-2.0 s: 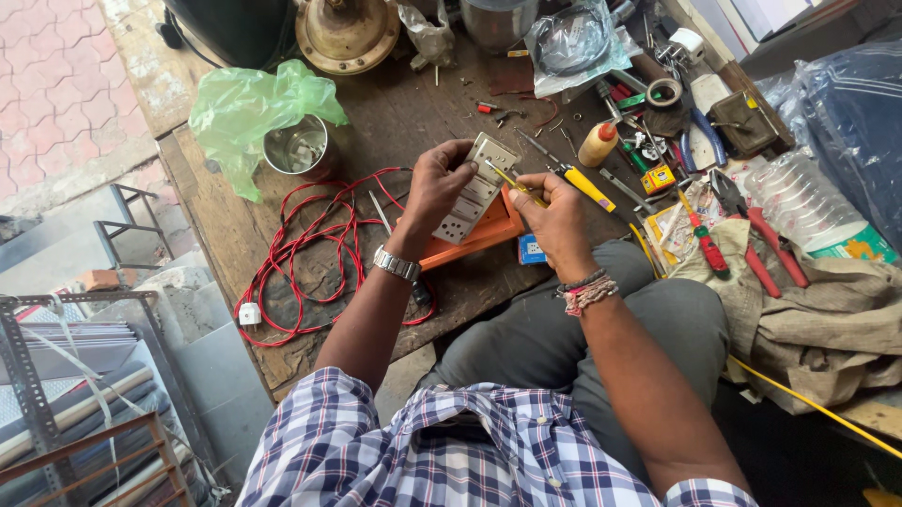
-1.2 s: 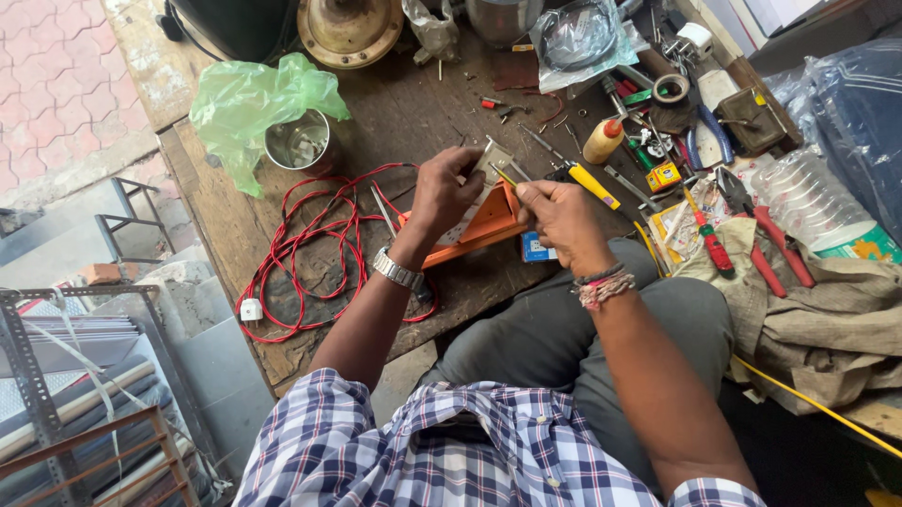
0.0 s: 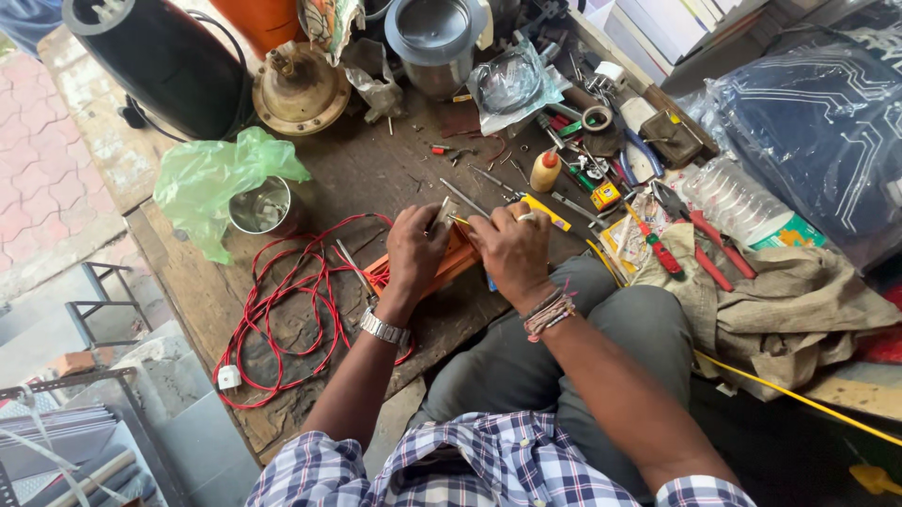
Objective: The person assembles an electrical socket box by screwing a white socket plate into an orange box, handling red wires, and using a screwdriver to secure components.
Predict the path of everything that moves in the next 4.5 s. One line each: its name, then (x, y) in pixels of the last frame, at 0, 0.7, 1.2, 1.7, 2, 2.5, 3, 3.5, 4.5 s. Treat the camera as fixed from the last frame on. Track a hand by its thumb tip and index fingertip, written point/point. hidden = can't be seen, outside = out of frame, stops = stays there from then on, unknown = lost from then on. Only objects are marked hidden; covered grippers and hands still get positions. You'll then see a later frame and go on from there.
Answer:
white switch plate: (441, 221) (442, 218) (449, 233) (442, 246) (439, 248) (440, 247) (440, 245) stops
small yellow screwdriver: (467, 223) (469, 224) (498, 214) (495, 217) (501, 211) (503, 211) (506, 209) (508, 210) (497, 216)
left hand: (444, 222)/(439, 207) (443, 224)/(439, 206) (454, 236)/(435, 206) (469, 250)/(453, 222) (479, 253)/(466, 234) (488, 258)/(457, 228) (487, 255)/(459, 230) (486, 251)/(459, 226) (464, 220)/(455, 222)
right hand: (472, 238)/(472, 219) (469, 235)/(489, 211) (472, 220)/(469, 226) (477, 222)/(478, 233) (479, 222)/(482, 232) (483, 222)/(483, 229) (483, 220)/(482, 228) (486, 219)/(483, 226) (477, 226)/(477, 239)

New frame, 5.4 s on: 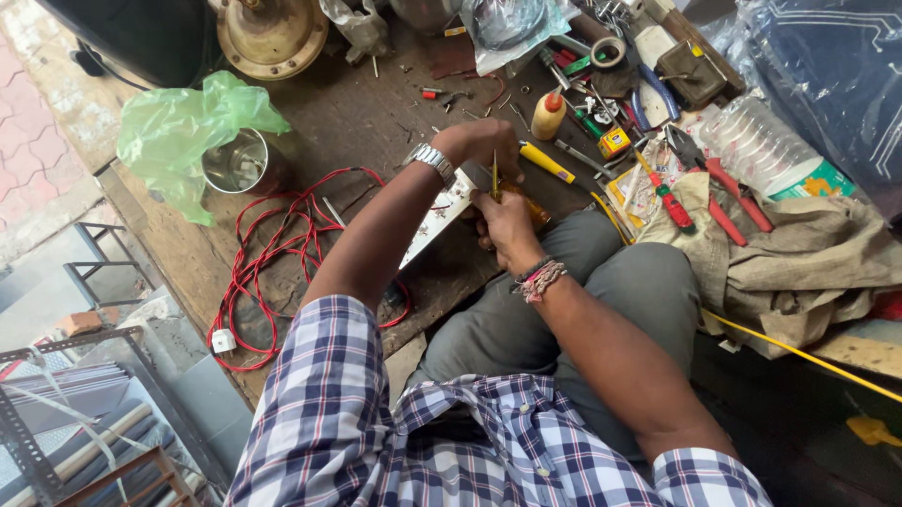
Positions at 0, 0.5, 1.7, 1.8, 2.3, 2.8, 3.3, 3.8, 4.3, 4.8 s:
white switch plate: (437, 215) (438, 198) (406, 207) (406, 208) (407, 211) (409, 214) (413, 214) (421, 205) (426, 198) (425, 193)
small yellow screwdriver: (495, 182) (485, 173) (455, 191) (454, 191) (461, 198) (453, 196) (454, 196) (465, 203) (466, 191) (471, 191)
left hand: (516, 178)/(503, 167) (459, 217)/(439, 157) (417, 190)/(429, 181) (418, 189)/(429, 181) (419, 198)/(432, 189) (421, 201)/(429, 190) (425, 207)/(433, 193) (430, 202)/(436, 186) (438, 204)/(434, 182) (440, 196)/(434, 179)
right hand: (473, 193)/(472, 204) (464, 187)/(466, 199) (458, 196)/(455, 187) (456, 197)/(454, 187) (467, 194)/(454, 192) (454, 199)/(463, 182) (460, 207)/(461, 195) (461, 207)/(461, 201) (467, 198)/(471, 189) (466, 205)/(484, 189)

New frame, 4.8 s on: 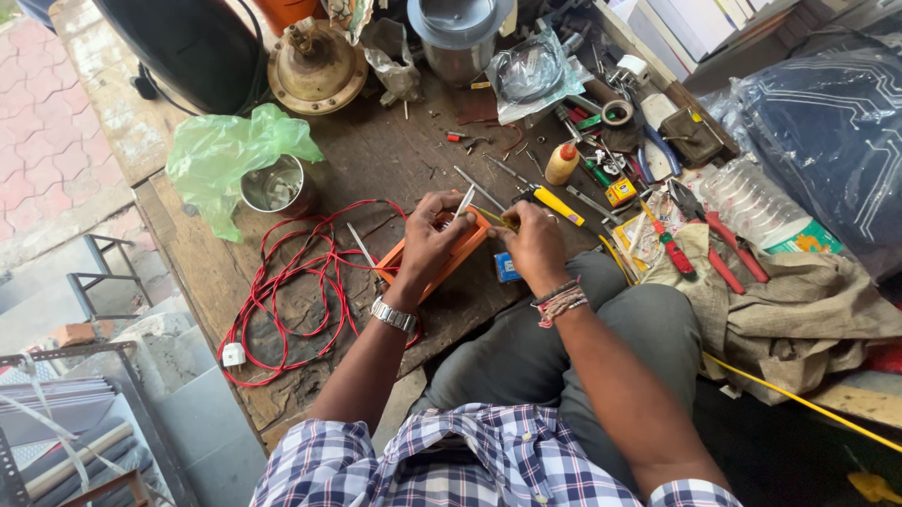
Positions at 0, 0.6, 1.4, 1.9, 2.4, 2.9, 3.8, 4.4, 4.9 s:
white switch plate: (457, 214) (459, 214) (461, 217) (460, 213) (459, 213) (462, 216) (465, 246) stops
small yellow screwdriver: (496, 218) (498, 219) (502, 220) (503, 219) (503, 223) (498, 218) (525, 202) (530, 200) (531, 197)
left hand: (470, 218)/(466, 203) (470, 216)/(464, 202) (478, 224)/(447, 182) (477, 223)/(443, 180) (476, 224)/(459, 190) (479, 226)/(452, 186) (498, 255)/(471, 194) (501, 259)/(457, 192) (502, 254)/(451, 191)
right hand: (491, 231)/(508, 218) (495, 226)/(516, 203) (497, 231)/(516, 209) (496, 227)/(517, 208) (491, 223)/(509, 206) (500, 222)/(509, 217) (495, 217)/(494, 210) (499, 217)/(505, 200) (497, 215)/(502, 199)

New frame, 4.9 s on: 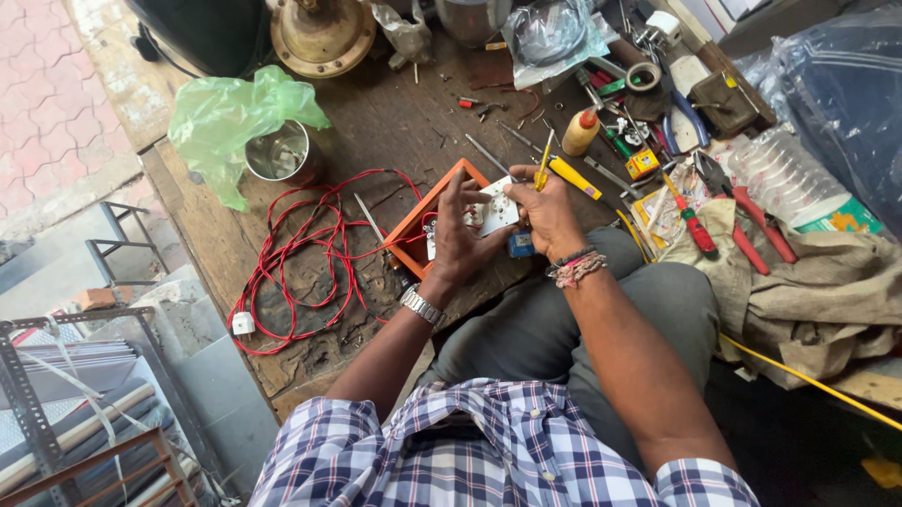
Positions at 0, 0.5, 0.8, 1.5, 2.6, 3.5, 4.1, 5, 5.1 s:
white switch plate: (476, 218) (481, 218) (485, 225) (486, 223) (477, 225) (477, 218) (474, 188) stops
small yellow screwdriver: (543, 169) (541, 170) (541, 174) (532, 174) (527, 178) (536, 188) (521, 173) (506, 193) (507, 189)
white square socket: (498, 207) hidden hidden hidden hidden (500, 216) (494, 202) (485, 179) (486, 178)
left hand: (511, 229)/(458, 162) (498, 210)/(471, 161) (501, 198)/(497, 187) (501, 179)/(485, 187) (486, 171)/(474, 181) (536, 146)/(541, 140) (483, 221)/(477, 155) (486, 224)/(480, 170) (487, 222)/(481, 170)
right hand: (507, 188)/(513, 171) (507, 189)/(511, 173) (506, 194)/(509, 178) (503, 194)/(505, 178) (500, 195)/(505, 177) (507, 199)/(513, 186) (501, 181)/(487, 187) (486, 195)/(498, 156) (490, 192)/(497, 159)

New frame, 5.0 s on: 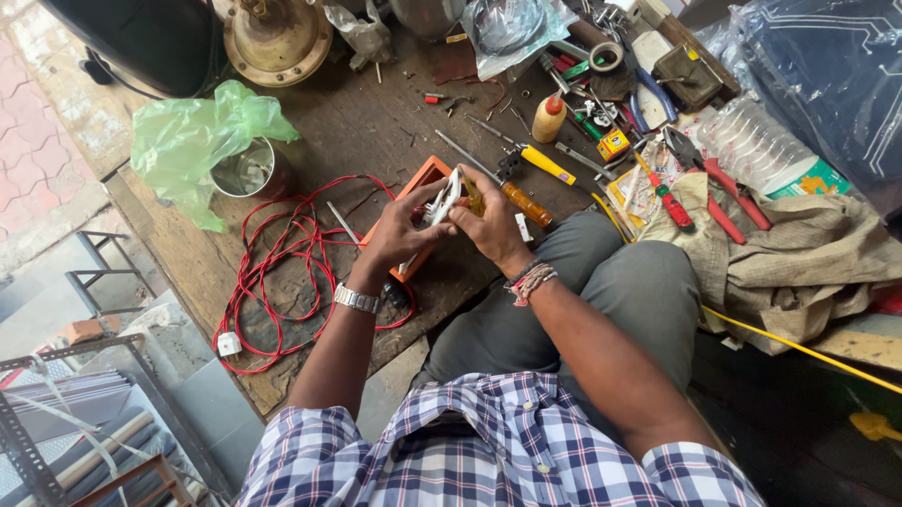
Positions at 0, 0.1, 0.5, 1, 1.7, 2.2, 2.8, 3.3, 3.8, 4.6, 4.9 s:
white switch plate: (437, 208) (438, 206) (419, 201) (373, 251) stops
small yellow screwdriver: (474, 201) (474, 196) (485, 181) (537, 149) (516, 184) (514, 180) (510, 179) (457, 200) (498, 174) (513, 175) (514, 189)
white square socket: (450, 190) (450, 189) (461, 189) (492, 169) (491, 186) (486, 179) (490, 172) (391, 139) (342, 164) stops
small blue and white carton: (490, 247) (490, 247) (490, 247) (490, 247) (490, 247) (490, 247) (490, 247) (490, 247) (490, 247) (476, 184) (458, 175)
left hand: (457, 234)/(445, 180) (457, 233)/(446, 180) (440, 224)/(420, 173) (477, 229)/(455, 162) (479, 198)/(486, 175) (479, 192)/(481, 173) (481, 185)/(481, 170) (389, 143)/(385, 142) (314, 141)/(308, 112) (477, 208)/(463, 172) (483, 189)/(449, 145)
right hand: (453, 206)/(462, 165) (457, 202)/(461, 167) (462, 190)/(467, 165) (523, 173)/(501, 146) (509, 171)/(487, 167) (517, 163)/(491, 165) (520, 157)/(494, 162) (468, 213)/(470, 202) (495, 189)/(488, 180) (484, 203)/(498, 176) (492, 195)/(506, 178)

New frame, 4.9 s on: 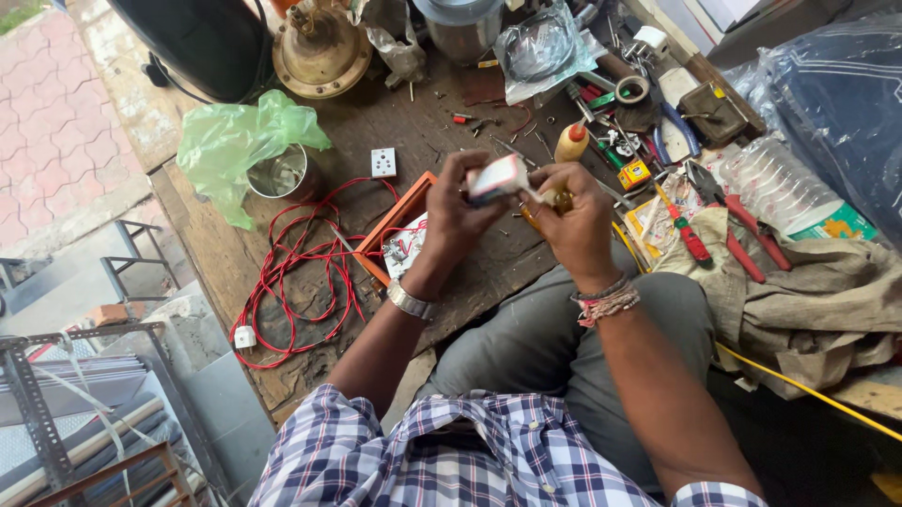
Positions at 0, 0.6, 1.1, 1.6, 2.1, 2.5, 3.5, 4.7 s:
small yellow screwdriver: (547, 199) (549, 204) (546, 198) (515, 221) (529, 201) (541, 207) (568, 176) (578, 167)
small blue and white carton: (496, 179) (526, 173) (507, 171) (493, 168) (498, 183) (489, 177) (341, 103) (341, 103)
left hand: (516, 196)/(487, 152) (527, 154)/(520, 141) (479, 146)/(483, 163) (462, 147)/(466, 162) (479, 158)/(487, 174) (459, 154)/(462, 167) (488, 176)/(494, 174) (487, 177)/(490, 181)
right hand: (524, 202)/(540, 187) (552, 175)/(529, 176) (510, 195)/(520, 180) (507, 218)/(488, 190) (512, 206)/(518, 173) (519, 193)/(525, 182) (539, 176)/(540, 182) (553, 162)/(550, 162)

